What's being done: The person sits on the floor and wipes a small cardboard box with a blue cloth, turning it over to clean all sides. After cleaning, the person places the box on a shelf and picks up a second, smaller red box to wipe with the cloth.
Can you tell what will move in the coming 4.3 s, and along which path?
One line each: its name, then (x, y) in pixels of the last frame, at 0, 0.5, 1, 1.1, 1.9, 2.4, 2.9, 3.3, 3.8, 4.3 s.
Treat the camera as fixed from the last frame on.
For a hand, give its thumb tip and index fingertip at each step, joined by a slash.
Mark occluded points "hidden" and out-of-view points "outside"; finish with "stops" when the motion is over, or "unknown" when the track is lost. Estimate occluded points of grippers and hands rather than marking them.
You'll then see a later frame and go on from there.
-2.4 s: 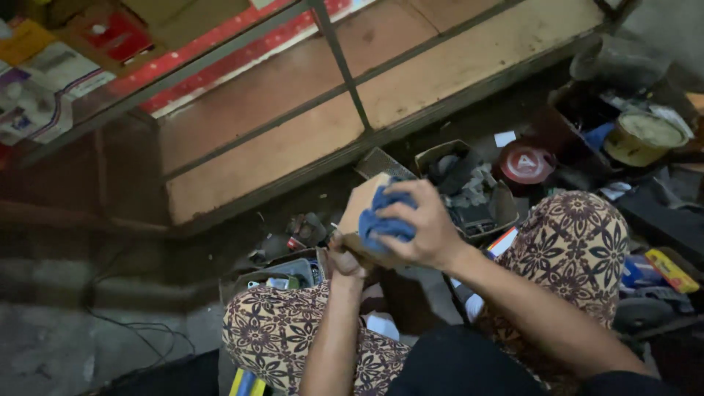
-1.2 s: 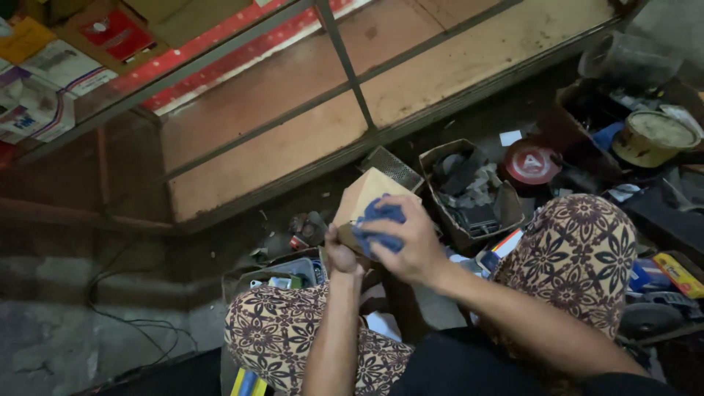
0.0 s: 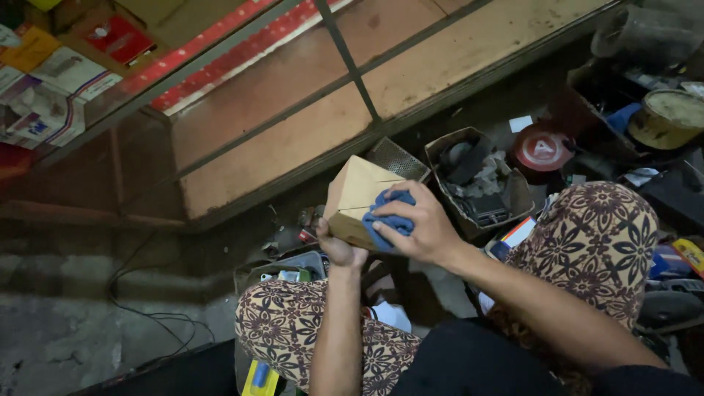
small brown cardboard box: (364, 202) (372, 200) (366, 195) (368, 194) (357, 194) (368, 194) (378, 188) (387, 208) (345, 194) (375, 197)
blue cloth: (389, 218) (391, 211) (404, 210) (414, 192) (421, 177) (428, 176) (407, 214) (422, 172) (393, 206) (428, 196)
left hand: (320, 221)/(349, 186) (335, 215)/(367, 196) (321, 215)/(352, 183) (322, 216)/(353, 184) (306, 221)/(334, 179) (317, 222)/(348, 181) (344, 214)/(376, 196) (375, 230)/(356, 176) (340, 212)/(314, 176) (348, 221)/(345, 190)
right hand: (379, 227)/(378, 212) (381, 224)/(379, 209) (395, 216)/(392, 200) (403, 201)/(401, 183) (412, 183)/(414, 163) (419, 179)/(420, 161) (397, 224)/(396, 205) (414, 175)/(416, 158) (389, 213)/(390, 189) (416, 202)/(409, 162)

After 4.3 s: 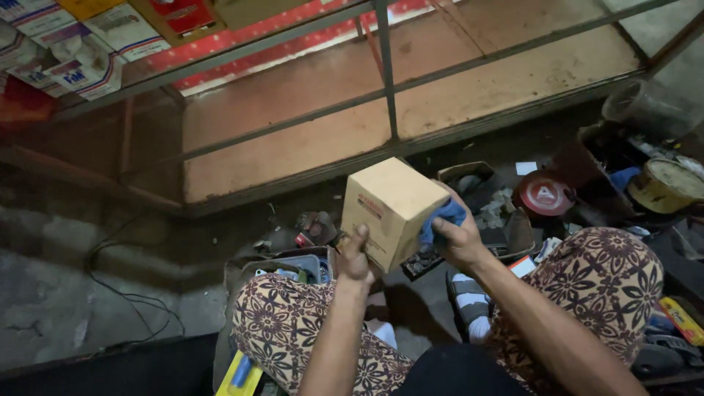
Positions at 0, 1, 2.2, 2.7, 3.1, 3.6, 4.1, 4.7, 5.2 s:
small brown cardboard box: (392, 212) (389, 242) (386, 224) (377, 219) (380, 225) (379, 229) (395, 240) (394, 245) (359, 215)
blue cloth: (443, 220) (428, 232) (422, 227) (406, 234) (412, 225) (406, 224) (428, 214) (426, 207) (407, 220)
left hand: (363, 230)/(360, 202) (373, 232)/(373, 194) (364, 220)/(376, 189) (351, 218)/(365, 191) (354, 220)/(365, 191) (357, 223)/(376, 195) (377, 233)/(385, 199) (379, 239)/(382, 204) (330, 222)/(351, 195)
right hand: (433, 223)/(429, 185) (418, 241)/(414, 197) (425, 230)/(407, 199) (415, 248)/(395, 212) (413, 235)/(409, 194) (398, 245)/(399, 223) (409, 220)/(420, 192) (413, 223)/(414, 201) (404, 248)/(393, 228)

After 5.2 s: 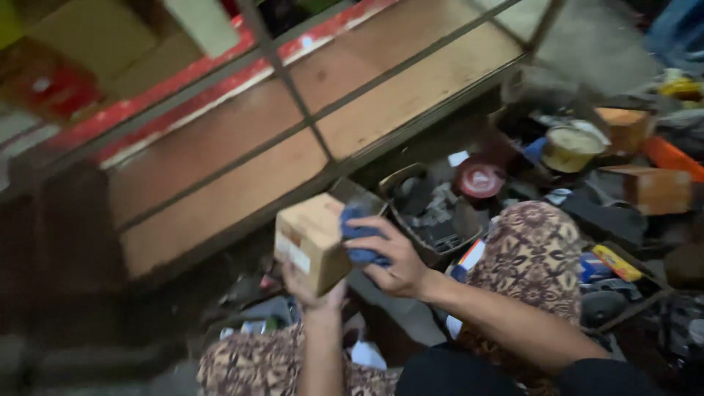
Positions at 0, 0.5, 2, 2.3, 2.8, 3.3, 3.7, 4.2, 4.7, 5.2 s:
small brown cardboard box: (316, 242) (334, 232) (370, 266) (363, 253) (347, 227) (378, 250) (356, 247) (359, 282) (369, 285) (363, 223)
blue cloth: (362, 236) (371, 237) (396, 223) (399, 215) (398, 207) (397, 189) (389, 208) (404, 247) (390, 243) (408, 220)
left hand: (287, 258)/(303, 224) (308, 254)/(327, 222) (353, 254)/(341, 223) (306, 245)/(320, 222) (368, 265)/(289, 223) (372, 291)/(332, 218) (348, 283)/(304, 219) (329, 318)/(330, 239) (322, 308)/(332, 239) (317, 269)/(324, 234)
right hand: (366, 265)/(350, 248) (364, 259)/(361, 246) (391, 245)/(378, 208) (390, 229)/(379, 206) (390, 206)/(377, 204) (390, 198)/(381, 189) (383, 213)/(372, 202) (383, 223)/(364, 234) (379, 251)/(358, 236) (386, 222)/(390, 196)

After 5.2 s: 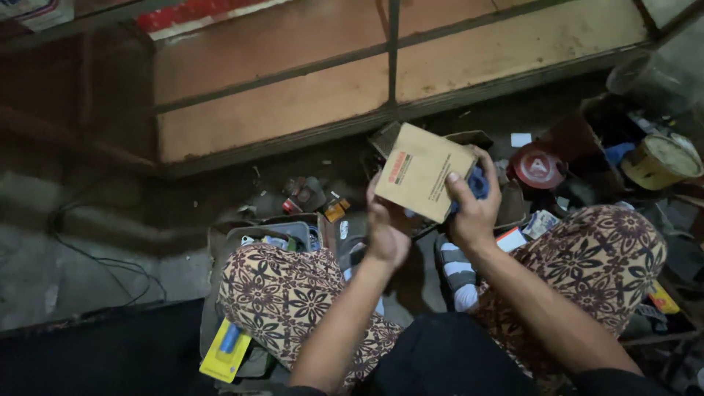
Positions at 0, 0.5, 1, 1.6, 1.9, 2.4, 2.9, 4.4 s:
small brown cardboard box: (424, 174) (405, 187) (425, 204) (394, 188) (401, 190) (410, 213) (410, 188) (411, 202)
blue cloth: (474, 185) (468, 167) (467, 172) (452, 185) (459, 180) (453, 176) (461, 174) (465, 160)
left hand: (363, 206)/(375, 174) (383, 203)/(379, 175) (402, 203)/(392, 169) (369, 190)/(389, 177) (375, 193)/(371, 166) (391, 204)/(387, 176) (366, 188)/(377, 162) (393, 211)/(385, 182)
right hand: (449, 180)/(462, 153) (469, 161)/(459, 135) (442, 192)/(448, 148) (429, 189)/(436, 165) (449, 174)/(438, 158) (433, 182)/(442, 149) (429, 190)/(438, 148) (460, 151)/(456, 139)

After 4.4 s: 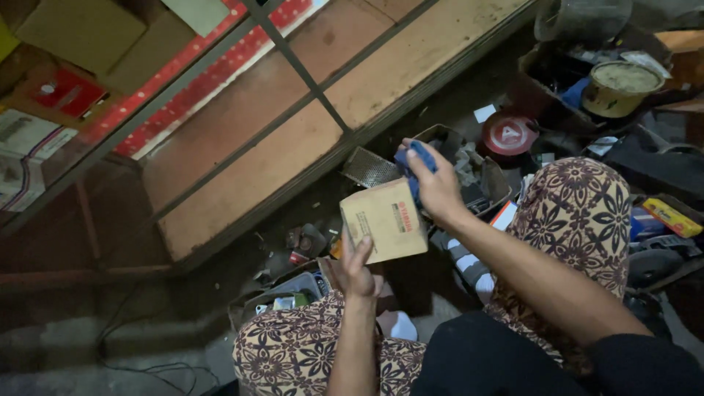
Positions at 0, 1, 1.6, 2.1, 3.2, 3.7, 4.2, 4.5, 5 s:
small brown cardboard box: (383, 221) (396, 256) (398, 235) (358, 213) (397, 225) (373, 220) (346, 234) (364, 225) (388, 183)
blue cloth: (416, 165) (402, 210) (404, 197) (392, 202) (400, 170) (418, 189) (388, 185) hidden hidden
left hand: (366, 238)/(354, 211) (366, 251)/(374, 214) (414, 269)/(374, 206) (346, 238)/(353, 209) (395, 243)/(357, 198) (341, 248)/(358, 214) (317, 271)/(314, 208) (350, 255)/(330, 199) (348, 231)/(347, 203)
right hand: (406, 160)/(401, 148) (391, 238)/(376, 211) (390, 215)/(387, 197) (388, 209)/(380, 189) (393, 159)/(387, 150) (405, 175)/(386, 172) (390, 197)/(389, 161) (382, 252)/(382, 162) (433, 191)/(394, 174)

